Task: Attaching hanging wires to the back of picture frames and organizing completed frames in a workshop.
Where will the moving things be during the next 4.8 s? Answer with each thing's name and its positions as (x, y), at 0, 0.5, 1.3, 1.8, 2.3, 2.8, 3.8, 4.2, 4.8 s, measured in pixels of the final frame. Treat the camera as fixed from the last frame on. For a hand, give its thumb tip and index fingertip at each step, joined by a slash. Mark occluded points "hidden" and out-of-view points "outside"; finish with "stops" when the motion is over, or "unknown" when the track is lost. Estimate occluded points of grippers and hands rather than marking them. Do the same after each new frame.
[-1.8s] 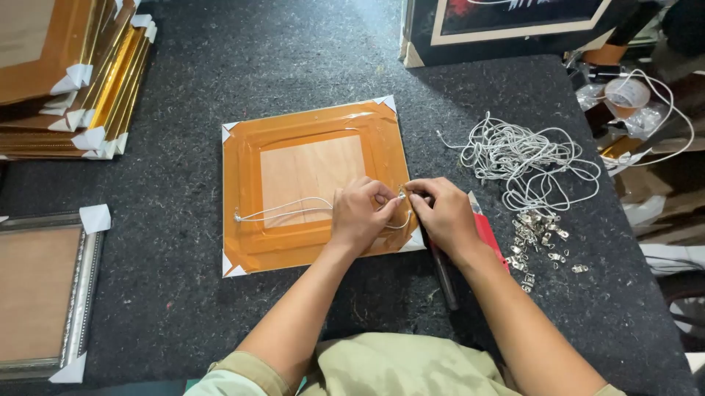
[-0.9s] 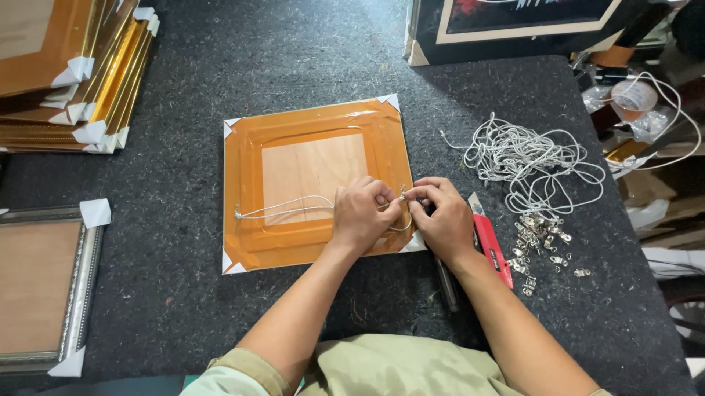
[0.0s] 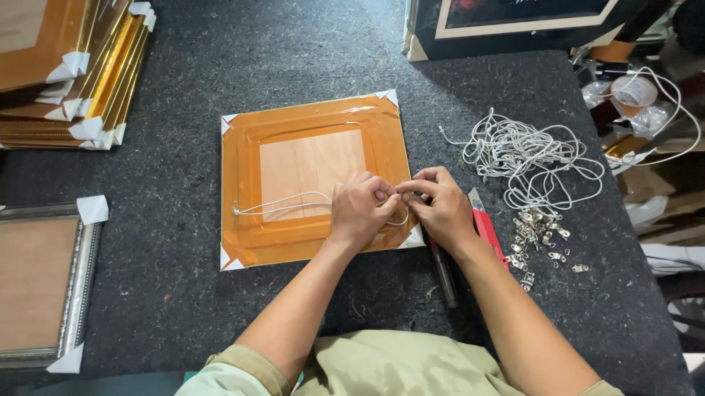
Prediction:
white hanging cord: (324, 198) (324, 199) (324, 201) (324, 199) (324, 200) (325, 200) (328, 199) (325, 198) (345, 198)
left hand: (399, 197)/(391, 198) (403, 201)/(395, 195) (394, 196)/(394, 193) (383, 183)/(389, 176) (395, 198)/(388, 197) (397, 198)/(392, 197) (402, 202)/(394, 186) (390, 184)/(383, 180) (327, 211)/(303, 182)
right hand: (405, 198)/(400, 190) (412, 187)/(411, 187) (422, 193)/(427, 195) (399, 196)/(407, 194) (406, 199)/(411, 198) (405, 199)/(411, 198) (420, 180)/(417, 180) (431, 193)/(428, 163) (461, 186)/(456, 196)

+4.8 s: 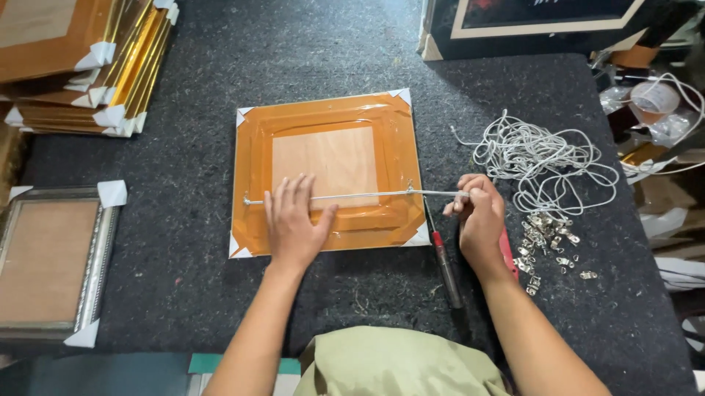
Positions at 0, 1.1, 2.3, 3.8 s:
orange-taped picture frame: (326, 172) (324, 166) (293, 186) (294, 184)
white hanging cord: (355, 195) (334, 197) (294, 231) (295, 215)
left hand: (336, 207)/(314, 177) (328, 212)/(322, 190) (297, 275)/(291, 236) (329, 230)/(329, 227)
right hand: (470, 189)/(465, 198) (418, 196)/(428, 215) (358, 224)/(363, 236) (348, 229)/(349, 221)

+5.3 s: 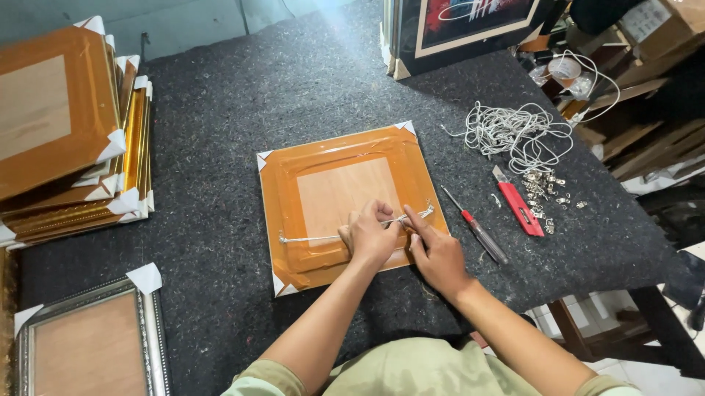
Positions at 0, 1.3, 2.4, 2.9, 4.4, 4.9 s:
left hand: (398, 223)/(389, 214) (397, 220)/(395, 207) (402, 222)/(394, 209) (400, 226)/(396, 211) (405, 224)/(399, 211) (406, 220)/(406, 220)
right hand: (417, 239)/(406, 206) (406, 220)/(406, 215) (406, 225)/(411, 219) (411, 229)/(411, 209) (414, 216)/(427, 209) (418, 226)/(419, 214)

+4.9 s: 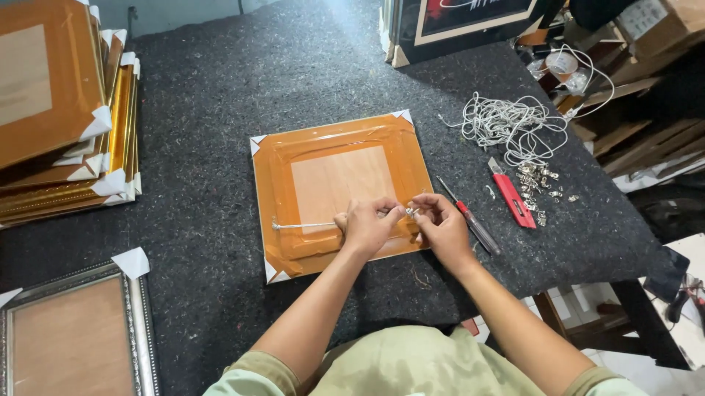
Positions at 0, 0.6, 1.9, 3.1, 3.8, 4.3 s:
white hanging cord: (346, 223) (346, 224) (356, 218) (352, 241) (343, 233) (340, 220)
left hand: (403, 209)/(403, 209) (401, 209)/(402, 206) (400, 216)/(401, 206) (381, 270)/(378, 241) (381, 236)/(375, 230) (394, 214)/(393, 210)
right hand: (414, 216)/(415, 203) (407, 216)/(406, 209) (446, 193)/(443, 190) (414, 213)/(411, 206) (397, 212)/(399, 208) (397, 216)/(392, 206)

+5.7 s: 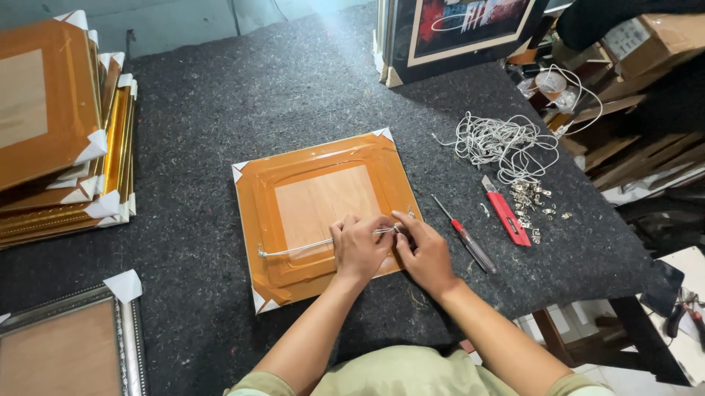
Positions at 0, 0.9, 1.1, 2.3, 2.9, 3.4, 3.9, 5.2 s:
left hand: (390, 234)/(389, 228) (392, 217)/(392, 219) (392, 217)/(394, 219) (398, 226)/(397, 223) stops
right hand: (401, 236)/(393, 213) (408, 233)/(413, 200) (406, 225)/(421, 198) (408, 233)/(414, 213) (421, 216)/(419, 221) (401, 224)/(409, 229) (402, 225)/(404, 221) (412, 214)/(425, 211)

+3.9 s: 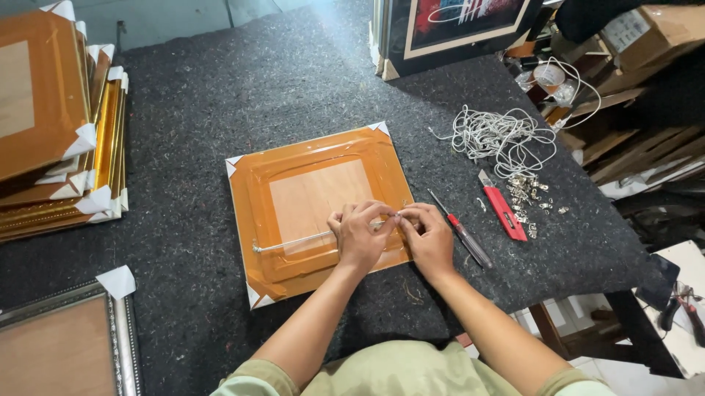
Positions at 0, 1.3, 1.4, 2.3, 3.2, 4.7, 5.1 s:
left hand: (395, 220)/(394, 218) (394, 219)/(391, 220) (394, 218)/(388, 220) (395, 223)/(387, 225) (387, 227)/(389, 226) (396, 224)/(390, 208) (398, 219)/(384, 203)
right hand: (398, 219)/(400, 215) (408, 208)/(422, 205) (409, 208)/(422, 203) (413, 205)/(428, 197) (393, 224)/(393, 218) (401, 219)/(398, 218) (411, 222)/(402, 213)

